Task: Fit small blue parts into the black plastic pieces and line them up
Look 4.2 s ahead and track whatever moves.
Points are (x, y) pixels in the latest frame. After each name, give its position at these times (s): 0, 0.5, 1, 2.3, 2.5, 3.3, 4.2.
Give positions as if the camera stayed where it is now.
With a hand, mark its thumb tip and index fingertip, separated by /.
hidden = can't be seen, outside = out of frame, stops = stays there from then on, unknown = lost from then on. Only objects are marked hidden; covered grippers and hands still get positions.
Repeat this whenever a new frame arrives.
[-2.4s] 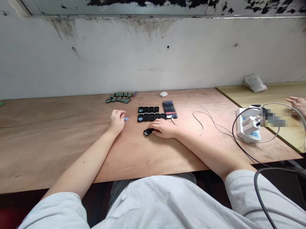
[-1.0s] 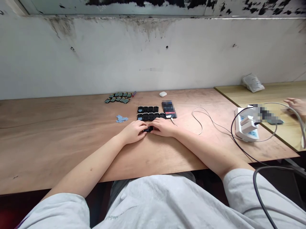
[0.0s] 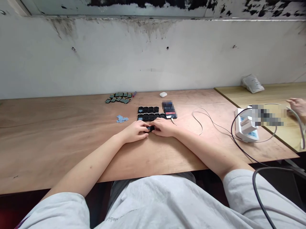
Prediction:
black plastic piece: (151, 128) (151, 128) (151, 129) (139, 110) stops
black plastic piece: (163, 116) (163, 116) (163, 116) hidden hidden hidden (150, 129)
small blue part: hidden (149, 128) hidden hidden hidden (140, 112) (140, 112)
left hand: (148, 134)/(150, 133) (147, 133)/(152, 132) (148, 132)/(151, 130) (139, 113)/(140, 113) (138, 113)/(140, 111) (121, 117)/(125, 116) (125, 119)/(125, 120)
right hand: (154, 131)/(150, 127) (154, 132)/(150, 127) (153, 132)/(150, 127) (161, 119)/(162, 119) (161, 118)/(162, 119) (161, 120)/(161, 122) (153, 131)/(150, 129)

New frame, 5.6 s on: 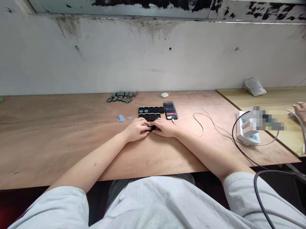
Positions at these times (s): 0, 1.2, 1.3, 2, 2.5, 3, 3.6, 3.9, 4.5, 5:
black plastic piece: (162, 110) (162, 110) (162, 110) (162, 110) (162, 110) (162, 110) (162, 110) (163, 112) (163, 113) (149, 129)
black plastic piece: (152, 128) (152, 127) (153, 128) (132, 117) (137, 119) (141, 118) stops
small blue part: hidden (149, 127) (150, 128) (142, 123) (136, 120) (141, 119) (141, 119) (141, 119) (141, 119) hidden
small blue part: hidden hidden hidden hidden hidden hidden hidden (131, 116) (132, 115) (148, 126)
left hand: (149, 132)/(151, 131) (147, 130)/(150, 131) (147, 130)/(151, 130) (133, 117)/(132, 117) (138, 121)/(138, 118) (137, 121)/(139, 117) (130, 118)/(130, 119) (130, 118)/(130, 118) (130, 116)/(133, 115) (148, 125)/(147, 124)
right hand: (153, 131)/(150, 126) (153, 130)/(150, 126) (153, 131)/(150, 126) (157, 125)/(152, 122) (157, 124)/(154, 124) (160, 117)/(160, 117) (153, 121)/(158, 111) (156, 121)/(159, 116) (156, 121)/(160, 125) (154, 131)/(149, 130)

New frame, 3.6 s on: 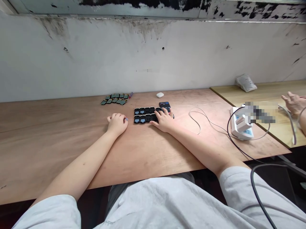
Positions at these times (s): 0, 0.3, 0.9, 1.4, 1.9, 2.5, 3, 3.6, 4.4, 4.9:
black plastic piece: (158, 110) (159, 112) (159, 114) (146, 130) stops
small blue part: hidden (127, 118) (128, 117) (145, 127) (147, 130) stops
left hand: (126, 120)/(127, 121) (126, 120)/(126, 120) (126, 119)/(129, 117) (144, 126)/(144, 125) (146, 129)/(149, 129) (146, 134)/(148, 131) (145, 132)/(148, 131) stops
right hand: (150, 122)/(154, 112) (153, 121)/(156, 117) (152, 122)/(156, 126) (151, 133)/(146, 132) (152, 131)/(150, 131) stops

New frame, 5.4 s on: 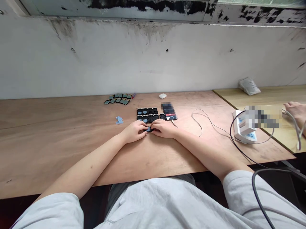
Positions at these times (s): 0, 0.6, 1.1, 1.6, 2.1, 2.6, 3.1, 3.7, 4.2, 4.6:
black plastic piece: (140, 111) (140, 111) (140, 111) (141, 112) (145, 111) stops
black plastic piece: (150, 111) (150, 111) (150, 111) (151, 111) (155, 111) stops
black plastic piece: (155, 111) (155, 111) (155, 111) (156, 111) (160, 111) stops
black plastic piece: (149, 130) (146, 119) (132, 112) (135, 111) (140, 111) stops
black plastic piece: (163, 117) (163, 117) (163, 117) (163, 117) (163, 117) hidden hidden (157, 127) (149, 131) (149, 130)
small blue part: (140, 113) (140, 113) (140, 113) (141, 113) (145, 113) stops
small blue part: (148, 129) (144, 119) hidden hidden hidden (141, 113) stops
left hand: (146, 132)/(149, 130) (141, 122)/(142, 120) (130, 113)/(131, 114) (136, 114)/(136, 113) (139, 116)/(140, 113) (130, 115)/(130, 115) (121, 119)/(125, 118) (118, 120)/(123, 118) (120, 121)/(121, 119) (120, 118)/(120, 117)
right hand: (152, 132)/(151, 131) (154, 130)/(149, 125) (153, 131)/(150, 131) (153, 132)/(150, 131) (152, 131)/(150, 132) (155, 124)/(156, 125) (157, 120)/(161, 121) (152, 133)/(158, 135) (152, 135)/(151, 132) (152, 134)/(150, 131)

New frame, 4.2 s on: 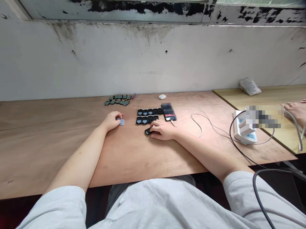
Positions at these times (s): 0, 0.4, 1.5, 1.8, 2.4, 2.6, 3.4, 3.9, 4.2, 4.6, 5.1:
black plastic piece: (148, 132) (148, 131) (150, 129) (151, 129) (151, 129) (151, 129) (152, 129) (153, 129) (154, 129) (151, 130) (151, 130)
small blue part: hidden (120, 119) (148, 128) (149, 129) (149, 129) (149, 129) (149, 127) hidden hidden hidden hidden
left hand: (119, 121)/(121, 120) (120, 119)/(120, 118) (149, 127)/(148, 128) (149, 127)/(149, 129) (148, 131)/(150, 131) (148, 132)/(150, 131) (147, 132)/(151, 133) (148, 132)/(152, 132) (149, 132)/(152, 133) (148, 133)/(152, 131) (149, 132)/(151, 130)

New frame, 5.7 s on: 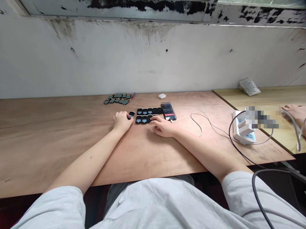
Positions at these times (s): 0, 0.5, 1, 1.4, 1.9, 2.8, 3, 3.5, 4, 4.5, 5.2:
black plastic piece: (160, 111) (160, 111) (160, 111) (160, 111) (160, 111) (160, 110) (161, 112) (159, 116) (157, 121) (155, 126) (151, 128)
black plastic piece with blue insert: (144, 120) (144, 120) (147, 120) (149, 120) (150, 119) stops
black plastic piece: (149, 118) (149, 118) (152, 118) (154, 117) (155, 118) stops
black plastic piece: (131, 114) (133, 119) (136, 121) (137, 121) (139, 120) stops
black plastic piece: (138, 120) (138, 120) (141, 119) (143, 120) (145, 120) stops
small blue part: (138, 121) (138, 121) (142, 121) (143, 121) (145, 121) stops
small blue part: (130, 116) hidden hidden hidden (139, 121) (140, 121) (140, 121) (140, 121) (140, 121) (140, 121) hidden
small blue part: hidden hidden hidden hidden hidden hidden hidden hidden (126, 119) (125, 115) (149, 127)
left hand: (132, 118)/(129, 119) (133, 118)/(132, 121) (141, 121)/(136, 121) (143, 124)/(137, 121) (143, 123)/(139, 122) (123, 117)/(126, 117) (123, 118)/(126, 118) (126, 120)/(125, 121) (126, 118)/(125, 120) (125, 113)/(127, 114) (148, 129)/(151, 127)
right hand: (155, 129)/(150, 124) (155, 129)/(150, 126) (154, 128)/(150, 126) (155, 127)/(151, 125) (156, 122)/(155, 121) (153, 121)/(156, 114) (155, 121)/(157, 116) (156, 119)/(159, 119) (155, 120)/(159, 119) (151, 129)/(152, 131) (152, 132)/(151, 129)

